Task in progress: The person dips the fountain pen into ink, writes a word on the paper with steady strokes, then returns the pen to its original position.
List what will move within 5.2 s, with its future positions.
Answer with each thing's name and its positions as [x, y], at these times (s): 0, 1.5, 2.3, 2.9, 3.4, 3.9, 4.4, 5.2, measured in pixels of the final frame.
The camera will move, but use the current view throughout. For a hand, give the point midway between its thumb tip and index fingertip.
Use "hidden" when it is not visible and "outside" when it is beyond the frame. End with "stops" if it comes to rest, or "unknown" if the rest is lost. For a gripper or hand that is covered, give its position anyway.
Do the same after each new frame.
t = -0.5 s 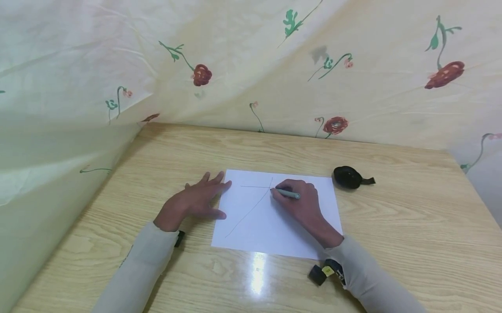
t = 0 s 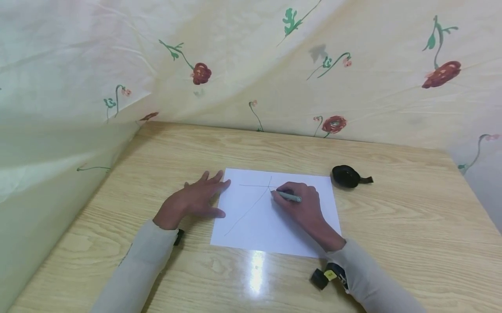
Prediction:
grey fountain pen: [288, 197] [298, 212] [307, 228] [315, 238] [323, 248] [328, 254] [328, 253] [347, 230]
right hand: [283, 193] [290, 207] [299, 222] [305, 232] [312, 241] [317, 247] [317, 246] [339, 222]

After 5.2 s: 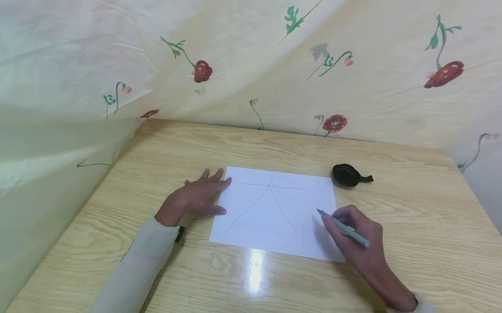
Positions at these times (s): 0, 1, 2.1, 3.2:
grey fountain pen: [344, 228] [383, 189] [374, 187] [369, 187]
right hand: [337, 220] [383, 181] [384, 187] [381, 197]

